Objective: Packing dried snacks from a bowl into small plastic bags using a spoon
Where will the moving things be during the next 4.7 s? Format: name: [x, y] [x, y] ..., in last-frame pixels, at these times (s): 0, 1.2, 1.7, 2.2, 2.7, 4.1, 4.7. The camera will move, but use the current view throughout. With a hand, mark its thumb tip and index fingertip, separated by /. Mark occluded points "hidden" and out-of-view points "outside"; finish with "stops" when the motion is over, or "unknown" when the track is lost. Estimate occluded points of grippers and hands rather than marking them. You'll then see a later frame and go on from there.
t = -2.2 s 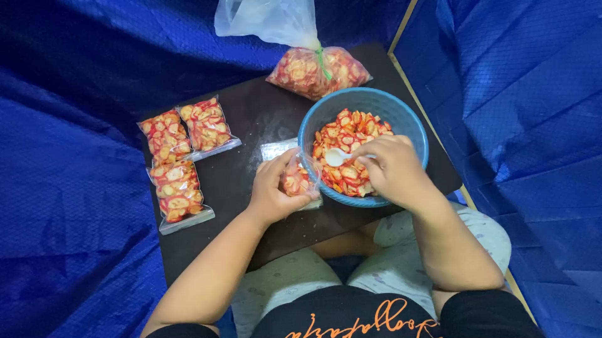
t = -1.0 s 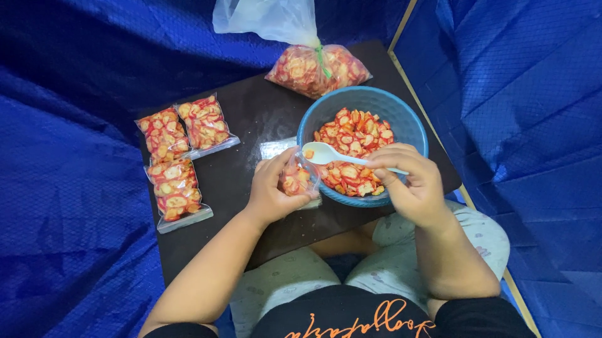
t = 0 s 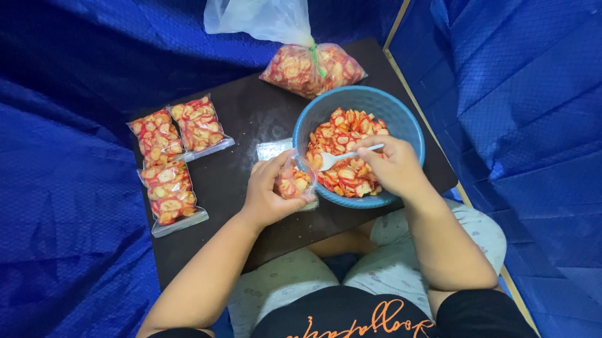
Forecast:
white plastic spoon: [348, 156] [354, 141] [343, 154] [363, 141] [348, 143] [368, 121] [362, 117]
right hand: [363, 154]/[357, 149] [381, 153]/[373, 152] [358, 158]/[353, 154] [393, 148]/[385, 145] [357, 151]/[354, 151] [390, 131]/[377, 132] [379, 126]/[367, 128]

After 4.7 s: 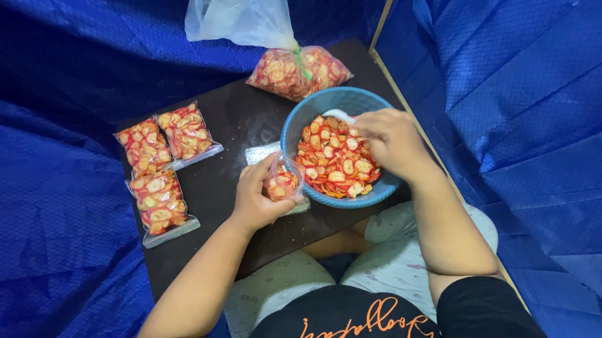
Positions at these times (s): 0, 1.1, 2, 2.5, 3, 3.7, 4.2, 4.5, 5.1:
white plastic spoon: [350, 120] [351, 123] [348, 128] [353, 133] [349, 124] [357, 131] [350, 130] [349, 126] [355, 133]
right hand: [367, 129]/[355, 131] [368, 127]/[361, 126] [368, 129]/[359, 126] [383, 131]/[378, 125] [368, 129]/[363, 127] [383, 125]/[378, 119] [371, 138]/[366, 133] [369, 126]/[361, 124] [384, 128]/[379, 122]

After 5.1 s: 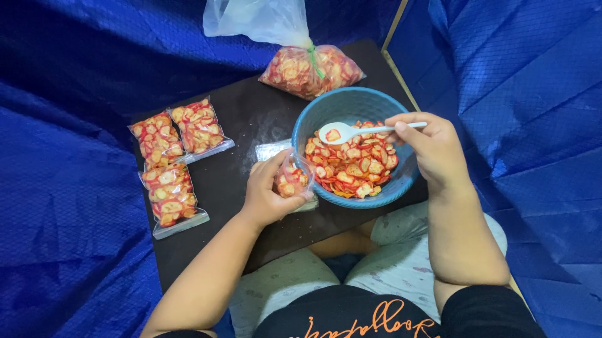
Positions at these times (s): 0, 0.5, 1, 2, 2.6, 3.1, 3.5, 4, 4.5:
white plastic spoon: [365, 131] [356, 132] [369, 135] [368, 127] [362, 132] [357, 150] [359, 144] [380, 123] [379, 132]
right hand: [396, 127]/[390, 120] [384, 141]/[375, 141] [388, 140]/[382, 139] [394, 128]/[387, 121] [383, 136]/[376, 133] [381, 149]/[373, 146] [391, 144]/[385, 139] [394, 130]/[388, 129] [397, 138]/[390, 139]

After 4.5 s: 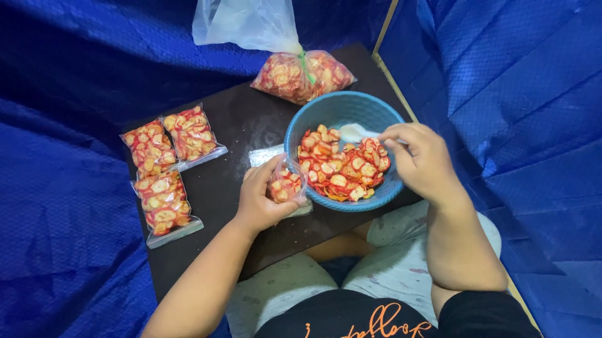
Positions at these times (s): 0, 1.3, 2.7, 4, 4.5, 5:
white plastic spoon: [371, 134] [368, 142] [370, 140] [359, 172] [371, 177] [371, 177]
small clear zip bag of snacks: [286, 184] [286, 184] [287, 183] [278, 180] [317, 204] [335, 215]
left hand: [303, 203]/[285, 156] [303, 204]/[283, 155] [304, 204]/[284, 156] [299, 192]/[273, 150] [349, 236]/[292, 173] [346, 248]/[331, 217]
right hand: [388, 140]/[381, 142] [395, 136]/[387, 137] [393, 134]/[386, 133] [370, 197]/[366, 181] [323, 231]/[326, 192] [343, 235]/[338, 209]

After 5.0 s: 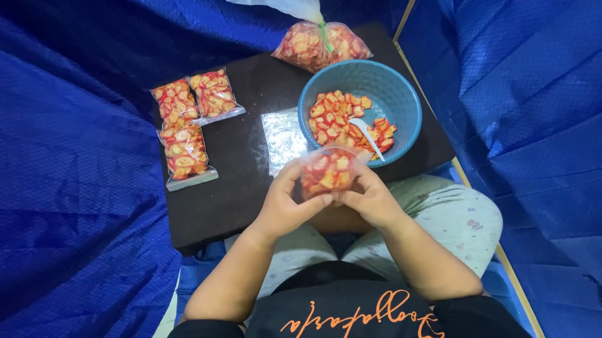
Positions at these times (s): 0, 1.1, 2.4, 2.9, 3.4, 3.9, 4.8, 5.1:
small clear zip bag of snacks: [328, 173] [318, 176] [318, 170] [309, 176] [305, 179] [300, 177] [294, 183] [290, 182]
left hand: [335, 202]/[323, 171] [322, 190]/[315, 176] [317, 199]/[308, 174] [314, 195]/[304, 174] [301, 183]/[301, 172] [310, 195]/[299, 172] [310, 189]/[300, 175] [296, 185]/[284, 150]
right hand: [334, 196]/[332, 170] [324, 187]/[321, 168] [315, 203]/[318, 161] [320, 183]/[317, 177] [324, 177]/[314, 169] [306, 202]/[304, 178] [317, 174]/[310, 164] [310, 165]/[306, 160]

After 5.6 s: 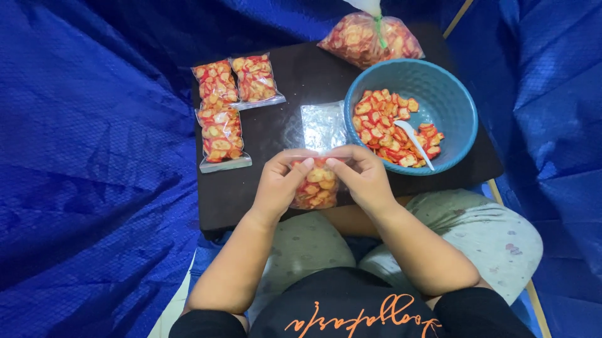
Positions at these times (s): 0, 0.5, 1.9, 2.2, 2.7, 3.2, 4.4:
small clear zip bag of snacks: [316, 183] [308, 183] [314, 194] [314, 194] [315, 195] [315, 198] [330, 185]
left hand: [314, 164]/[314, 155] [306, 158]/[308, 150] [312, 166]/[312, 159] [312, 166]/[312, 160] [316, 172]/[314, 161] [320, 180]/[318, 173] [321, 185]/[305, 152]
right hand: [330, 165]/[328, 156] [313, 157]/[313, 149] [318, 167]/[318, 162] [318, 167]/[319, 162] [321, 172]/[323, 168] [326, 179]/[325, 177] [343, 175]/[342, 179]

